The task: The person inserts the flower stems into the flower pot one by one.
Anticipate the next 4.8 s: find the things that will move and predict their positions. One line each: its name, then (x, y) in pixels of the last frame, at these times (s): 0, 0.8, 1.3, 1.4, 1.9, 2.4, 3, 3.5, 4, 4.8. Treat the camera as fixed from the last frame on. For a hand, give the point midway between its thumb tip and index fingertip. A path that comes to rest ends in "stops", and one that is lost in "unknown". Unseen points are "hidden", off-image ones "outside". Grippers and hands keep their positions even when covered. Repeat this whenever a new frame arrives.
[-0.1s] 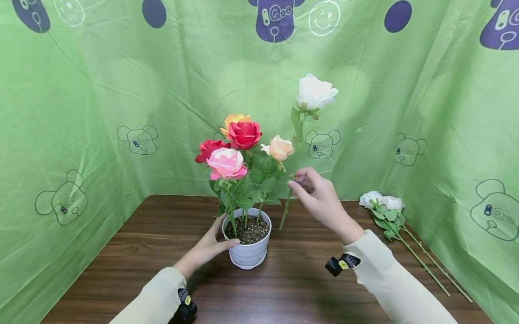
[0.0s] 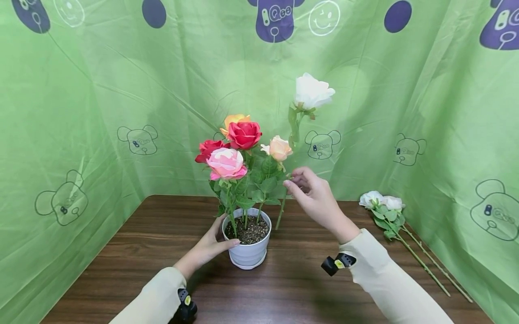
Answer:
white rose with stem: (295, 139) (274, 153) (268, 158) (268, 158) (269, 163) (267, 165) (263, 164) (262, 164) (268, 169) (265, 165)
right hand: (286, 183) (268, 189) (260, 196) (259, 196) (257, 201) (254, 203) (258, 207) stops

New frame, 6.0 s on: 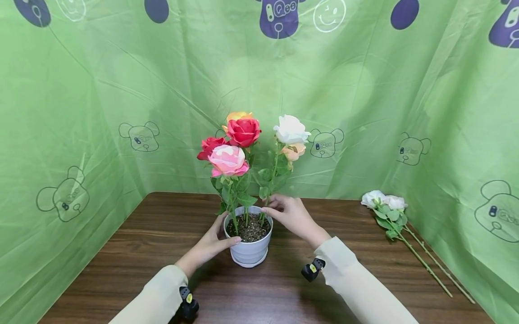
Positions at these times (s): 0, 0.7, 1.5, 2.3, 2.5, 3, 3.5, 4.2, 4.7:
white rose with leafy stem: (393, 228) (393, 228) (393, 228) (393, 228) (393, 228) (392, 227) (391, 224) (394, 209) (388, 195)
right hand: (262, 209) (288, 212) (351, 229) (409, 243) (414, 248) (411, 249) (411, 246) (405, 233) (397, 224)

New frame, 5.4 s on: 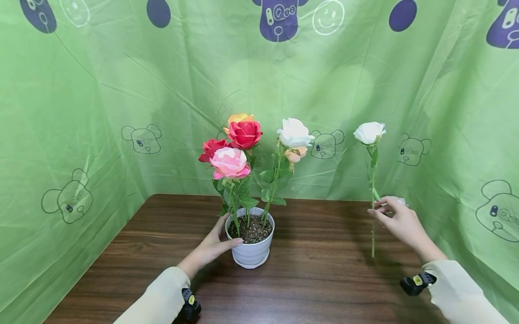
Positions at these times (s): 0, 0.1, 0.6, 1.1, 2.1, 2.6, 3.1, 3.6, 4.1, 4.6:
white rose with leafy stem: (373, 173) (369, 170) (350, 155) (333, 138) (284, 133) (271, 149) (265, 158) (253, 167) (248, 171) (246, 177)
right hand: (374, 210) (368, 210) (348, 198) (328, 185) (277, 189) (260, 199) (254, 205) (249, 212) (247, 217) (246, 223)

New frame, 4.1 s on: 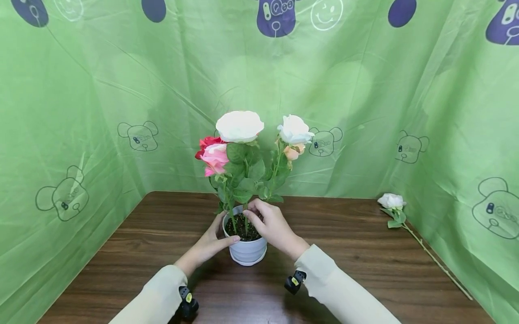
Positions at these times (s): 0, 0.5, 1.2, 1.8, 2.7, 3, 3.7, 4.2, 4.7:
right hand: (244, 215) (243, 221) (244, 223) (239, 224) (240, 220) (244, 219) (262, 221) (294, 224) (332, 231)

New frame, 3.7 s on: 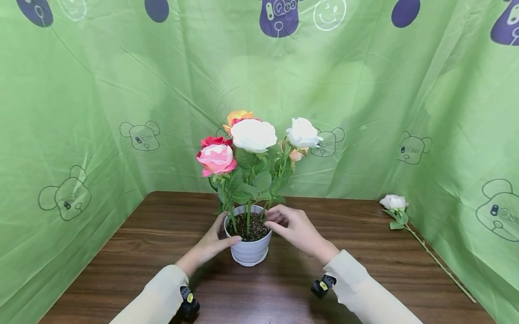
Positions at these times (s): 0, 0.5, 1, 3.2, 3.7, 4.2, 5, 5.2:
pale pink rose with stem: (415, 236) (415, 236) (415, 236) hidden hidden (398, 224) (381, 199) (379, 192)
right hand: (264, 222) (296, 225) (334, 232) unknown

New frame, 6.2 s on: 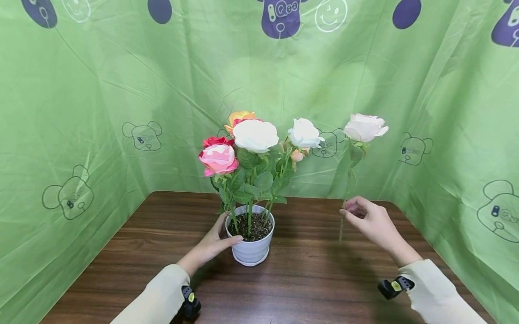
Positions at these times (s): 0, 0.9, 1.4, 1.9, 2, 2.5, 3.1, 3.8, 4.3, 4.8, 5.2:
pale pink rose with stem: (351, 167) (314, 149) (291, 142) (275, 146) (275, 149) (267, 158) (265, 163) (268, 171) (261, 168) (266, 170) (267, 180)
right hand: (344, 211) (302, 202) (278, 197) (266, 197) (265, 198) (262, 203) (259, 212) (257, 217) (256, 220) stops

